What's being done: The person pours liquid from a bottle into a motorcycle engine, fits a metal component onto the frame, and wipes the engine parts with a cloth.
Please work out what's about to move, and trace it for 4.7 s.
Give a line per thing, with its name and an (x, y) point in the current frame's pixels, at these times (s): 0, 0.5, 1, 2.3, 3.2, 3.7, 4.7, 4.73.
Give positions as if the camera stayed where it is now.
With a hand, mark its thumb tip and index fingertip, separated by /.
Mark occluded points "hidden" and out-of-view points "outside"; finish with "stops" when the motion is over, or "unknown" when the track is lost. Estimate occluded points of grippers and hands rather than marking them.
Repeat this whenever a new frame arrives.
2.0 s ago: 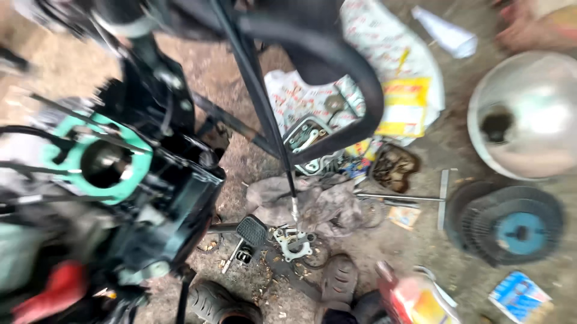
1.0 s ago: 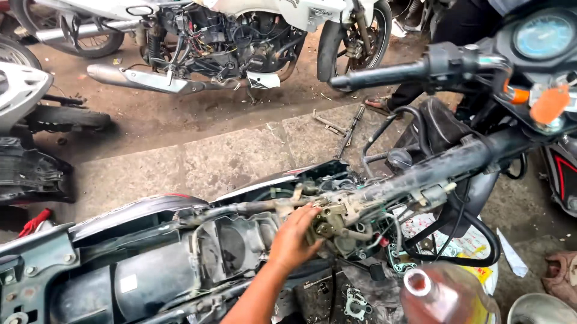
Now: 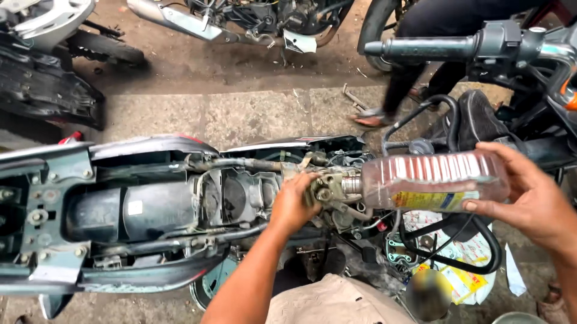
clear plastic oil bottle with yellow label: (431, 182) (416, 171) (429, 166) (416, 154) (422, 154) (418, 148) (346, 181) (334, 181)
left hand: (317, 206)/(317, 175) (324, 199)/(324, 167) (332, 200)/(324, 164) (327, 192)/(321, 163) (324, 194)/(319, 166) (325, 196)/(317, 168) (272, 184)/(262, 155) (271, 184)/(260, 152)
right hand: (470, 203)/(476, 146) (452, 198)/(455, 136) (461, 193)/(474, 130) (453, 177)/(457, 106) (463, 180)/(469, 109) (460, 172)/(464, 100) (391, 190)/(376, 164) (379, 187)/(365, 162)

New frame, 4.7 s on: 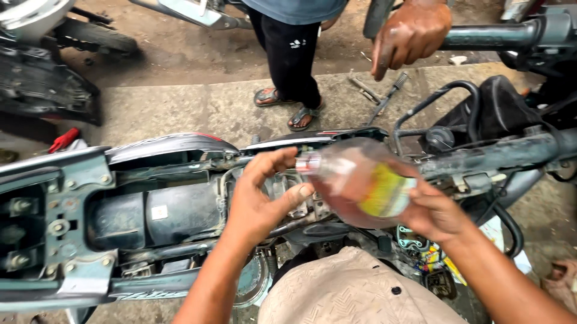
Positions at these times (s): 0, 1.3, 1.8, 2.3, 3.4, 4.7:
clear plastic oil bottle with yellow label: (361, 183) (239, 169) (240, 174) stops
metal rocker arm and camshaft holder assembly: hidden (339, 182) (336, 183) (341, 182) (359, 180) (350, 187)
left hand: (309, 190)/(293, 155) (263, 184)/(233, 138) (315, 195)/(305, 153) (324, 200)/(328, 162) (348, 216)/(349, 199) (331, 213)/(325, 173)
right hand: (413, 191)/(393, 163) (354, 189)/(356, 176) (363, 191)/(351, 181) (358, 173)/(363, 164) (364, 215)/(368, 199) (366, 208)/(365, 210)

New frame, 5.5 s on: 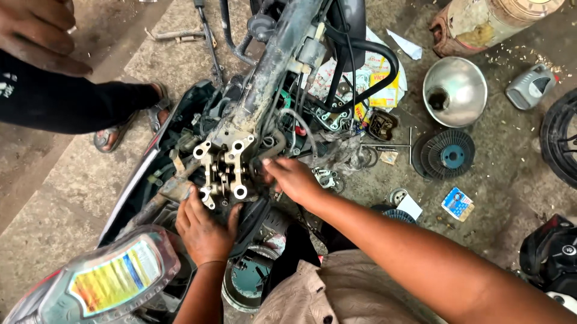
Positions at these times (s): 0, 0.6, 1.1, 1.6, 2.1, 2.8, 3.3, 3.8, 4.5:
metal rocker arm and camshaft holder assembly: (223, 170) (221, 170) (220, 171) (226, 174) (228, 174) (230, 171) (231, 171) (234, 171) (234, 166)
right hand: (263, 164)/(264, 172) (258, 162)/(262, 181) (259, 185)/(251, 162) (262, 175)/(265, 172) (260, 180)/(266, 186) (261, 163)/(270, 177) (263, 168)/(261, 164) (261, 175)/(261, 160) (260, 170)/(259, 152)

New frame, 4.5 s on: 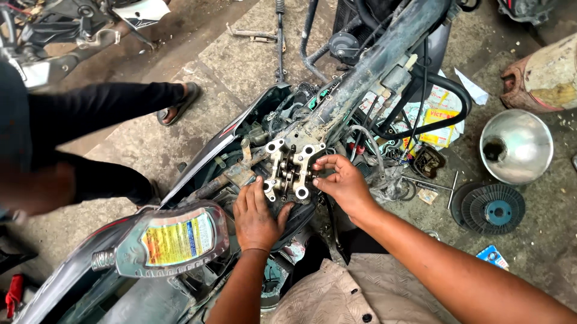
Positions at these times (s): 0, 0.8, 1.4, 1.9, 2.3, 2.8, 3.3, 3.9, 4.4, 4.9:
metal rocker arm and camshaft holder assembly: (292, 170) (286, 167) (275, 170) (268, 182) (266, 179) (262, 174) (260, 177) (275, 166) (270, 169) (264, 175)
left hand: (290, 206)/(257, 178) (309, 192)/(251, 173) (286, 189)/(253, 162) (274, 183)/(255, 171) (269, 183)/(254, 184) (265, 180)/(254, 182) (265, 187)/(246, 179) (281, 186)/(266, 170) (277, 196)/(247, 162) (267, 198)/(242, 168)
right hand: (316, 180)/(318, 163) (319, 189)/(313, 179) (297, 188)/(291, 168) (285, 192)/(274, 171) (284, 185)/(267, 175) (270, 180)/(258, 157) (268, 177)/(261, 161) (297, 167)/(295, 156) (287, 175)/(281, 157) (280, 187)/(265, 157)

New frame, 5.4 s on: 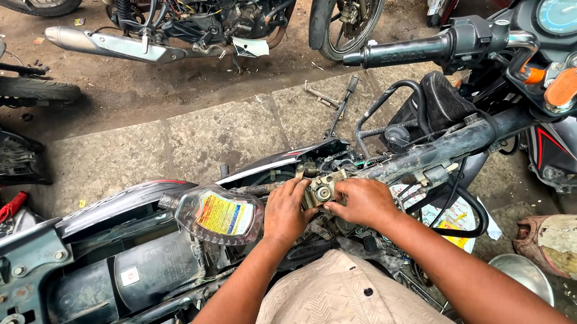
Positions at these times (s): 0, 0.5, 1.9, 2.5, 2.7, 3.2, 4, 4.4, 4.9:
metal rocker arm and camshaft holder assembly: (323, 191) (324, 191) (325, 190) (325, 189) (325, 188) (326, 189) (323, 191) (325, 191) (335, 189)
left hand: (315, 213)/(308, 179) (315, 213)/(312, 188) (315, 213)/(314, 189) (314, 212)/(312, 188) (315, 213)/(313, 188) (316, 214)/(315, 187) (315, 213)/(313, 186) (315, 212)/(313, 186) (334, 205)/(326, 180)
right hand: (327, 208)/(342, 198) (331, 208)/(332, 185) (331, 206)/(334, 183) (324, 210)/(346, 199) (328, 208)/(342, 191) (330, 208)/(332, 180) (325, 208)/(330, 185) (327, 209)/(332, 188) (352, 200)/(344, 173)

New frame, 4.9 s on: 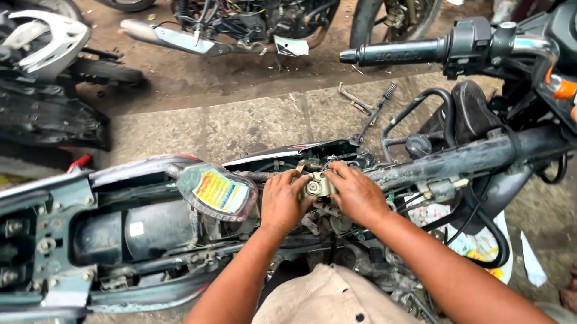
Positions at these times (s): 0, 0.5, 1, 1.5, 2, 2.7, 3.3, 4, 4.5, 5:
metal rocker arm and camshaft holder assembly: (316, 186) (318, 187) (317, 186) (314, 188) (314, 187) (313, 188) (300, 183) (307, 188) (312, 191) (316, 193)
left hand: (313, 201)/(308, 177) (311, 197)/(310, 182) (311, 196)/(309, 182) (338, 218)/(319, 211) (321, 209)/(309, 196) (312, 209)/(299, 192) (293, 200)/(295, 174) unknown
right hand: (332, 200)/(326, 172) (332, 201)/(326, 176) (332, 201)/(326, 176) (335, 199)/(326, 171) (332, 199)/(325, 170) (332, 198)/(323, 171) (320, 183)/(310, 165) (360, 240)/(372, 205) (380, 258)/(387, 227) (371, 235)/(369, 203)

